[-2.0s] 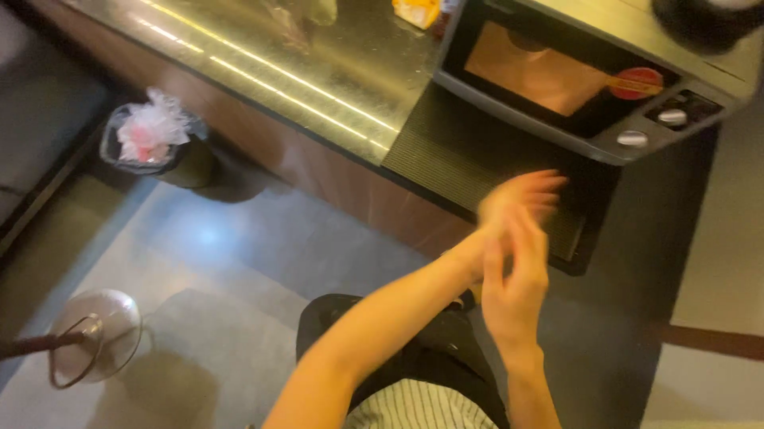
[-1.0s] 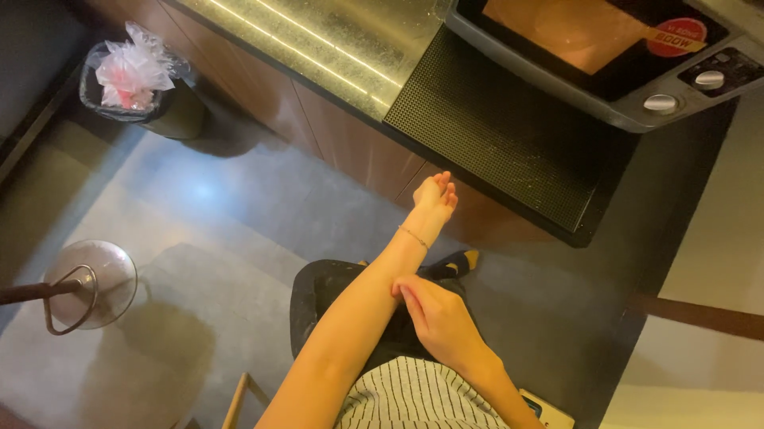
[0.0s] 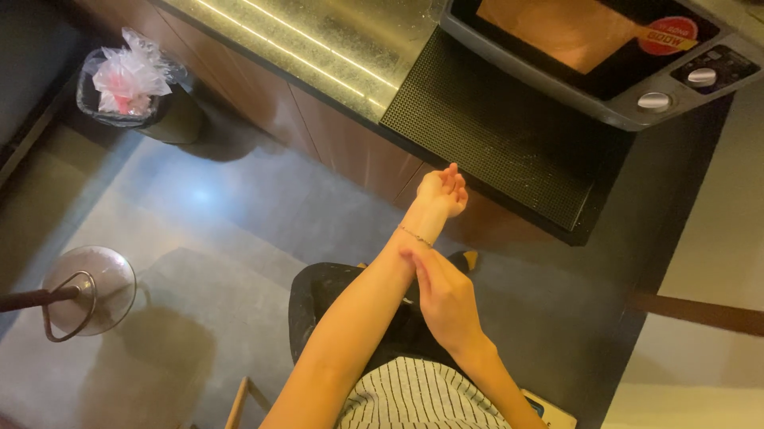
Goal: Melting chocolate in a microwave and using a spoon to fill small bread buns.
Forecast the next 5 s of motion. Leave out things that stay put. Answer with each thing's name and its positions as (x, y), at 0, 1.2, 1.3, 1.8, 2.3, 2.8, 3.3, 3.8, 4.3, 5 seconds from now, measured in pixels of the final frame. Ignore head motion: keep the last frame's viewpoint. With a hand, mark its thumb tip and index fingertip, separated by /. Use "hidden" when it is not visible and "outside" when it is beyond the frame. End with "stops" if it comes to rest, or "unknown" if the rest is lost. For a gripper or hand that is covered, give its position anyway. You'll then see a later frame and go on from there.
left hand: (447, 174)/(450, 167) (516, 88)/(530, 77) (518, 88)/(533, 77) (522, 96)/(538, 83) (526, 100)/(542, 87) (515, 107)/(528, 95) (514, 111)/(529, 102) (543, 115)/(544, 106) (717, 80)/(708, 61) (749, 86)/(737, 73)
right hand: (416, 260)/(410, 249) (528, 208)/(440, 185) (534, 212)/(444, 188) (547, 215)/(460, 190) (547, 217)/(465, 190) (539, 211)/(461, 187) (522, 228)/(494, 207) (543, 246)/(560, 228) (736, 291)/(712, 257) outside/(730, 294)

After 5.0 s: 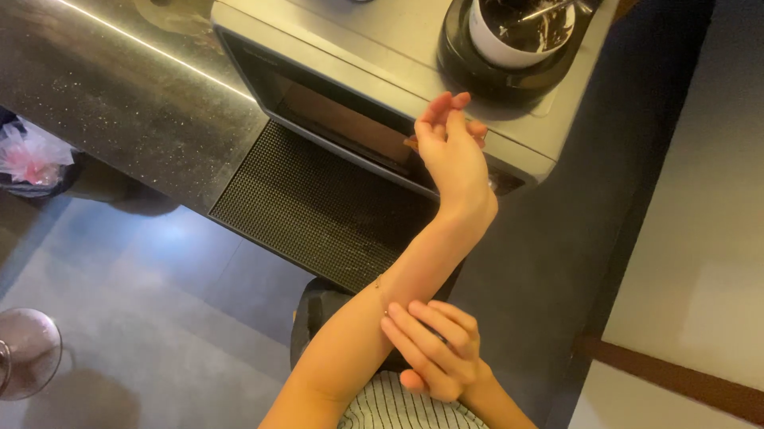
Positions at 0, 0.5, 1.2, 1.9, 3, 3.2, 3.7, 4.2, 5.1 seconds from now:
left hand: (458, 111)/(451, 97) (462, 96)/(458, 80) (464, 91)/(459, 76) (449, 100)/(443, 86) (491, 130)/(482, 114) (509, 136)/(501, 117) (473, 129)/(465, 112) (468, 136)/(455, 112) (431, 152)/(421, 135)
right hand: (405, 378)/(392, 315) (477, 261)/(483, 232) (469, 254)/(491, 224) (438, 269)/(448, 244) (472, 308)/(478, 289) (513, 287)/(489, 259) (455, 291)/(452, 257) (481, 276)/(447, 245) (413, 282)/(403, 256)

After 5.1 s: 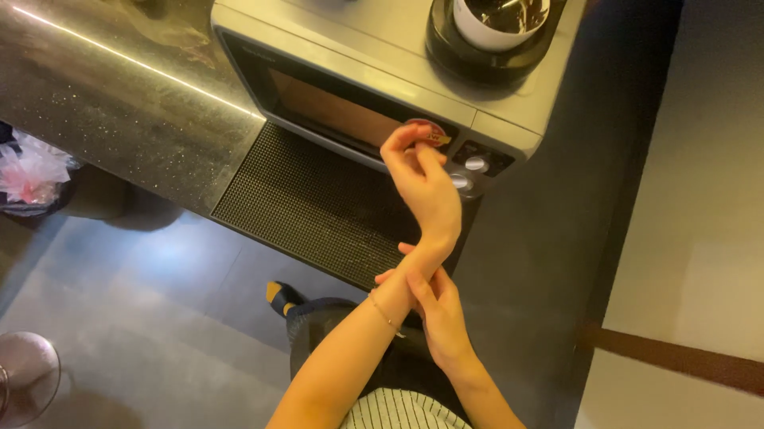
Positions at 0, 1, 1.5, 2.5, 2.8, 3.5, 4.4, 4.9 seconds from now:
microwave door: (341, 112) (341, 112) (367, 70) (243, 151) (216, 170) stops
paper cup of chocolate pieces: hidden hidden hidden hidden (357, 102) (409, 182) (475, 209) (1, 415)
left hand: (424, 146)/(414, 130) (391, 191)/(384, 177) (490, 127)/(479, 73) unknown
right hand: (412, 271)/(401, 248) (492, 177)/(493, 178) (483, 179)/(465, 167) (348, 98)/(384, 75) (338, 119)/(380, 93) outside outside unknown

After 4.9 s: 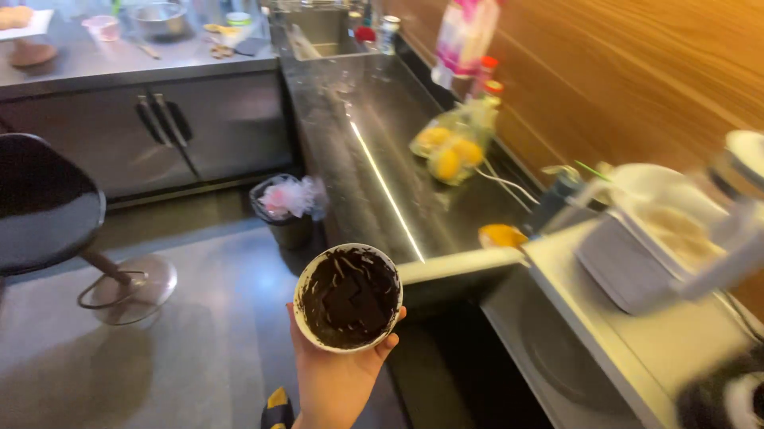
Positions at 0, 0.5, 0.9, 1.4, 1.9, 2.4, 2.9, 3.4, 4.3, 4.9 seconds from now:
paper cup of chocolate pieces: (349, 298) (121, 214) (91, 137) (119, 89) (139, 56) (153, 31) (184, 46) (221, 77) (190, 221) (437, 337)
long thin metal spoon: hidden hidden (207, 34) (207, 34) (221, 62) outside outside outside (86, 180) outside
left hand: (293, 302)/(356, 273) (61, 224)/(120, 192) (44, 144)/(84, 133) unknown

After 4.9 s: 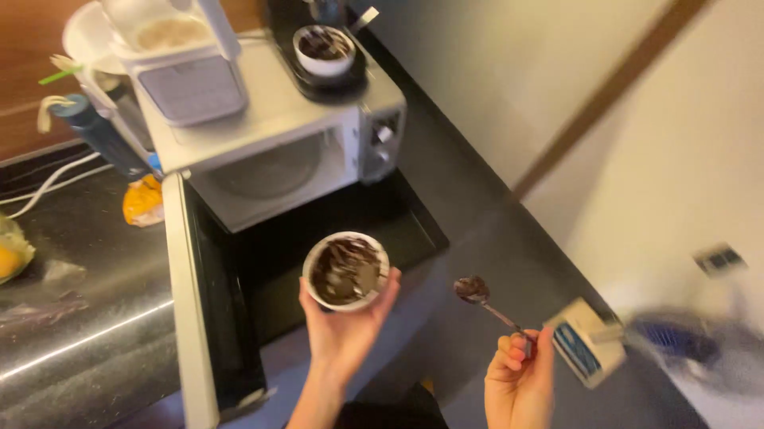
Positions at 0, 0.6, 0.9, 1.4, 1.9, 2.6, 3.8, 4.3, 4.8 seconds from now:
microwave door: (209, 304) (209, 304) (209, 304) (209, 304) (301, 184) (266, 209) stops
long thin metal spoon: (499, 315) (514, 181) (504, 163) (520, 143) (520, 116) (542, 94) (465, 216) (293, 337) (333, 191)
silver microwave timer knob: (380, 155) (380, 155) (380, 155) (380, 155) (380, 155) (394, 181) (379, 198) stops
left hand: (303, 274)/(357, 252) (253, 198)/(259, 180) (265, 191)/(264, 175) (207, 306)/(172, 311) (349, 169)/(353, 189) (384, 188)/(402, 188) (307, 306)/(324, 305) (343, 329)/(363, 308) (342, 192)/(356, 189)
right hand: (554, 332)/(532, 334) (565, 180)/(542, 197) (549, 162)/(533, 177) (568, 156)/(553, 171) (570, 136)/(553, 151) (576, 119)/(560, 132) (525, 225)/(506, 235) (378, 321)/(363, 321) (393, 393)/(378, 341)

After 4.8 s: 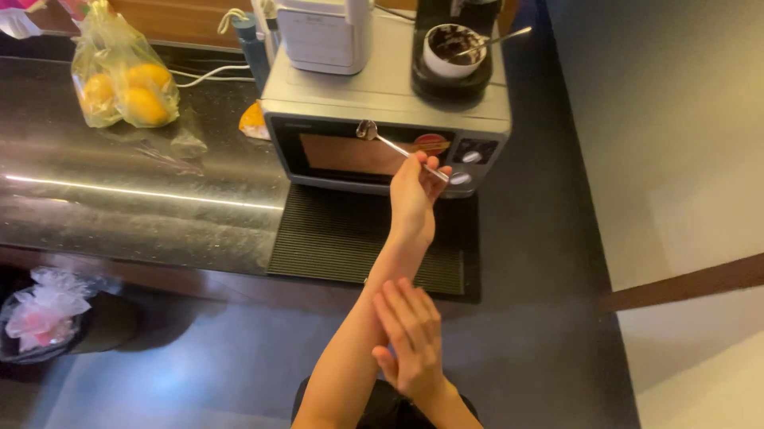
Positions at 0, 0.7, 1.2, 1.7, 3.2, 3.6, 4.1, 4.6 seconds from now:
long thin metal spoon: (400, 150) (392, 176) (382, 178) (390, 164) (521, 218) (518, 223) (519, 219) (537, 199)
left hand: (412, 157)/(425, 159) (407, 178)/(419, 174) (401, 182)/(414, 178) (422, 172)/(442, 174) (447, 302)/(451, 312) (415, 285)/(412, 280) (387, 295)/(377, 283) (411, 263)/(405, 255)
right hand: (379, 342)/(385, 295) (491, 361)/(468, 327) (485, 325)/(458, 298) (469, 292)/(436, 298) (568, 249)/(565, 247) (568, 254)/(556, 243) (583, 244)/(557, 234) (592, 227)/(567, 216)

